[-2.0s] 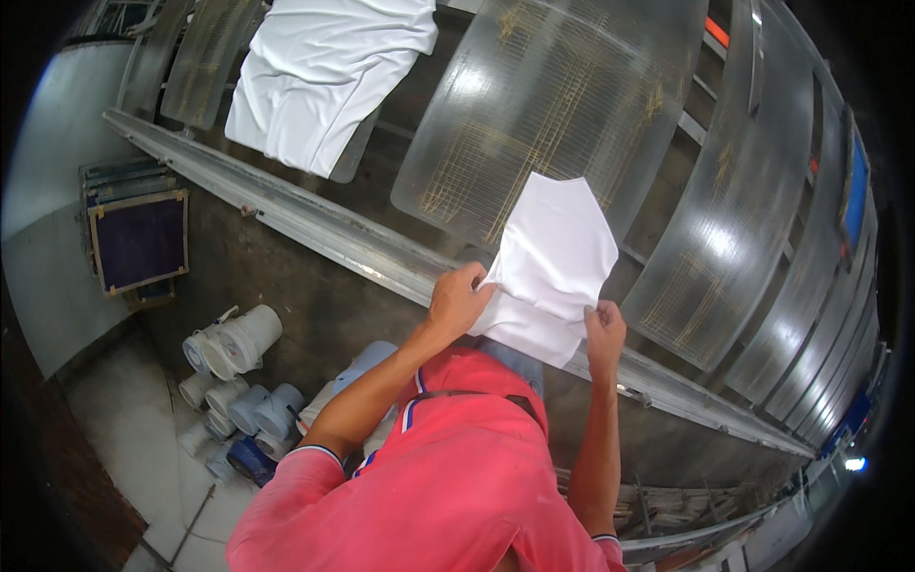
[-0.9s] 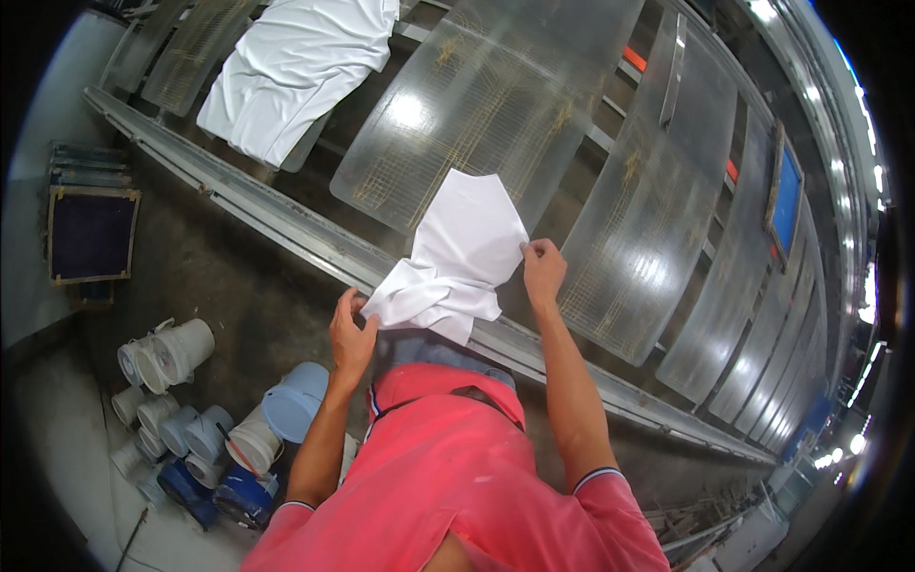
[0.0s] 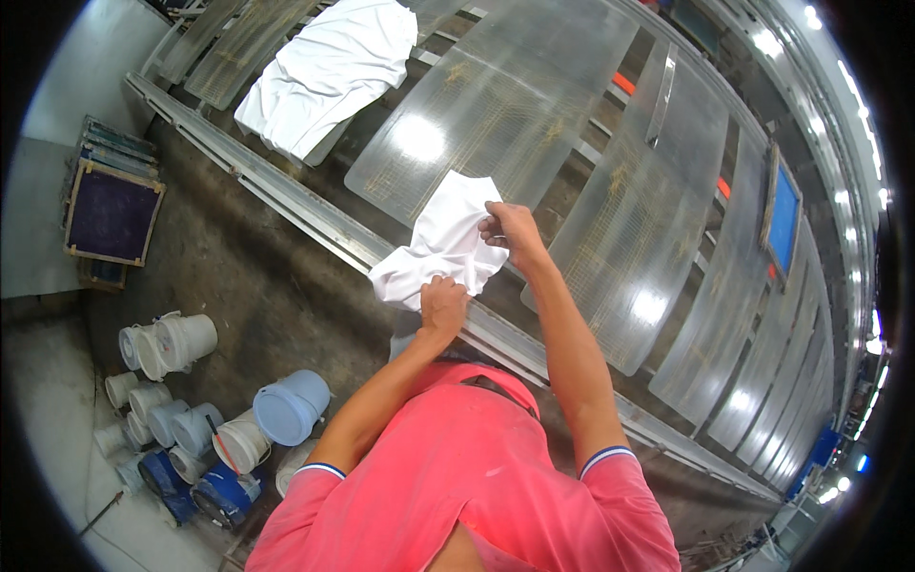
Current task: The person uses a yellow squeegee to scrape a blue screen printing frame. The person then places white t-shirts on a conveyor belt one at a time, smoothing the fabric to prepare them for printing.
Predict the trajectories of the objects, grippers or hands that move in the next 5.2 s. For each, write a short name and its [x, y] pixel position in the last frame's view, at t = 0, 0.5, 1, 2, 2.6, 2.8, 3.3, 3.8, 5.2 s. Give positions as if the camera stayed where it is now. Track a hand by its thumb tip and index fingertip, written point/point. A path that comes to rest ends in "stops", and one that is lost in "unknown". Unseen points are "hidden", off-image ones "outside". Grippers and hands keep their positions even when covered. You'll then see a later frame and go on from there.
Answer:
white t-shirt panel: [446, 243] [448, 249] [450, 251] [395, 218] [378, 222] [386, 217] [411, 239] [413, 233] [388, 231]
left hand: [471, 297]/[461, 294] [416, 302]/[417, 293] [412, 287]/[414, 283] [313, 215]/[312, 220] [288, 229]/[287, 233] [289, 227]/[289, 230] [300, 240]/[309, 233] [296, 238]/[304, 222] [279, 172]/[287, 154]
right hand: [490, 205]/[486, 216] [498, 213]/[499, 223] [495, 209]/[495, 217] [406, 151]/[394, 135] [382, 157]/[373, 146] [393, 144]/[394, 128] [426, 365]/[431, 363] [429, 334]/[436, 330] [524, 373]/[568, 349]

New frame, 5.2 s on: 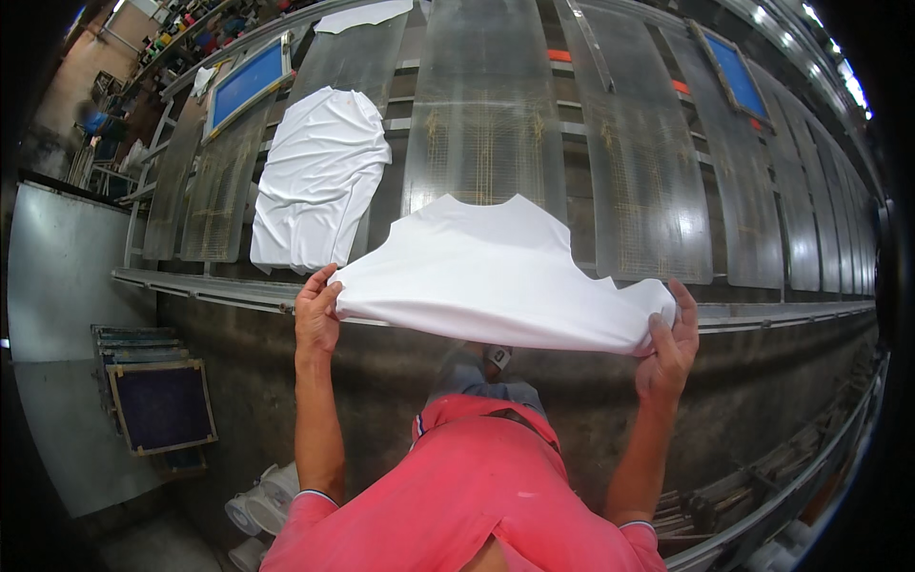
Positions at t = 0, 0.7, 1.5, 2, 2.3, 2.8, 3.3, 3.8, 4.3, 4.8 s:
white t-shirt panel: [483, 279] [484, 277] [482, 269] [483, 252] [482, 252] [482, 250] [483, 251] [482, 253] stops
left hand: [340, 286]/[335, 267] [347, 296]/[338, 279] [426, 334]/[424, 324] [408, 285]/[407, 283] [431, 293]/[429, 289] [396, 263]/[389, 258] [396, 258]/[392, 261] [403, 247]/[398, 246] [394, 239]/[391, 236] [483, 253]/[455, 221]
right hand: [654, 318]/[671, 281] [635, 319]/[643, 296] [540, 332]/[542, 319] [552, 289]/[555, 285] [536, 304]/[535, 297] [551, 298]/[550, 289] [572, 268]/[577, 268] [571, 255]/[573, 261] [578, 254]/[578, 261] [581, 252]/[582, 257]

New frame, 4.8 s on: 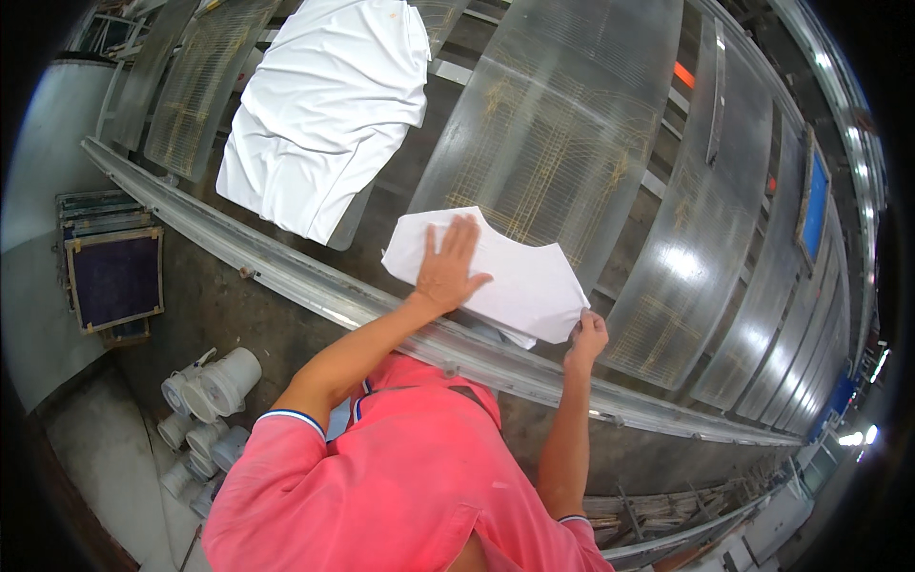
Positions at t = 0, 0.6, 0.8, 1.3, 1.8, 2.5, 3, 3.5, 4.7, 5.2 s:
white t-shirt panel: [489, 277] [485, 272] [483, 270] [495, 266] [495, 266] [495, 266] [495, 266] [495, 266] [495, 266] [481, 259]
left hand: [488, 276]/[473, 227] [539, 329]/[541, 275] [570, 347]/[583, 299] [473, 284]/[447, 239] [381, 400]/[351, 391] [354, 446]/[346, 441] [329, 395]/[322, 384] [331, 341]/[332, 327] [409, 292]/[415, 289] [424, 277]/[432, 274]
right hand: [585, 310]/[583, 314] [588, 308]/[585, 311] [596, 318]/[594, 316] [623, 358]/[615, 356] [625, 369]/[615, 368] [441, 407]/[447, 395] [378, 371]/[384, 363] [438, 277]/[437, 276] [402, 262]/[404, 246] [410, 265]/[397, 261]

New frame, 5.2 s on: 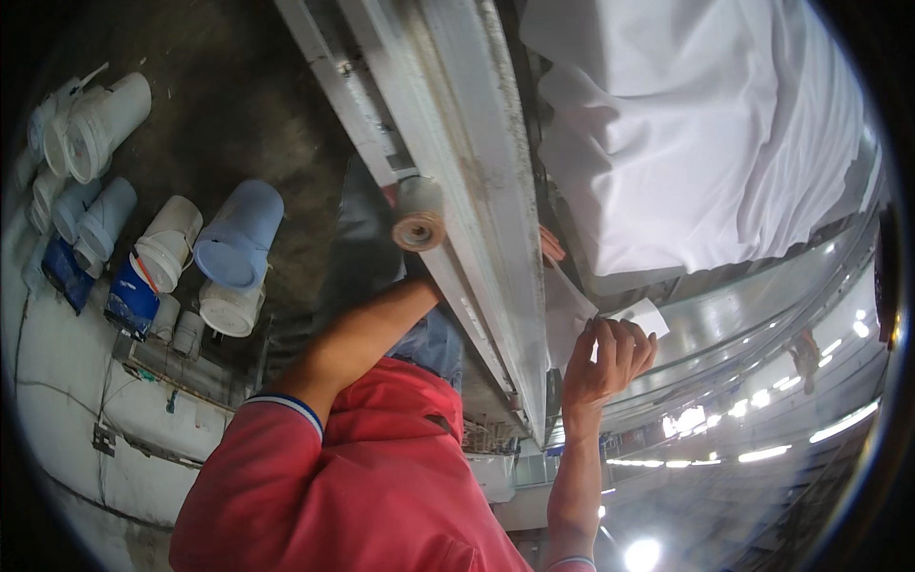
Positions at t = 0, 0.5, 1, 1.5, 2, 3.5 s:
white t-shirt panel: [608, 322] [599, 328] [597, 328] [601, 333] [613, 343] hidden
white t-shirt panel: [701, 129] [701, 129] [701, 129] [701, 129] [701, 129] [676, 493]
left hand: [539, 263]/[544, 261] [537, 270]/[540, 267] [533, 273]/[538, 268] [520, 254]/[524, 253] [413, 244]/[424, 215] unknown
right hand: [597, 326]/[598, 321] [601, 338]/[608, 323] [598, 339]/[603, 332] [610, 351]/[612, 349] [554, 364]/[573, 351] outside

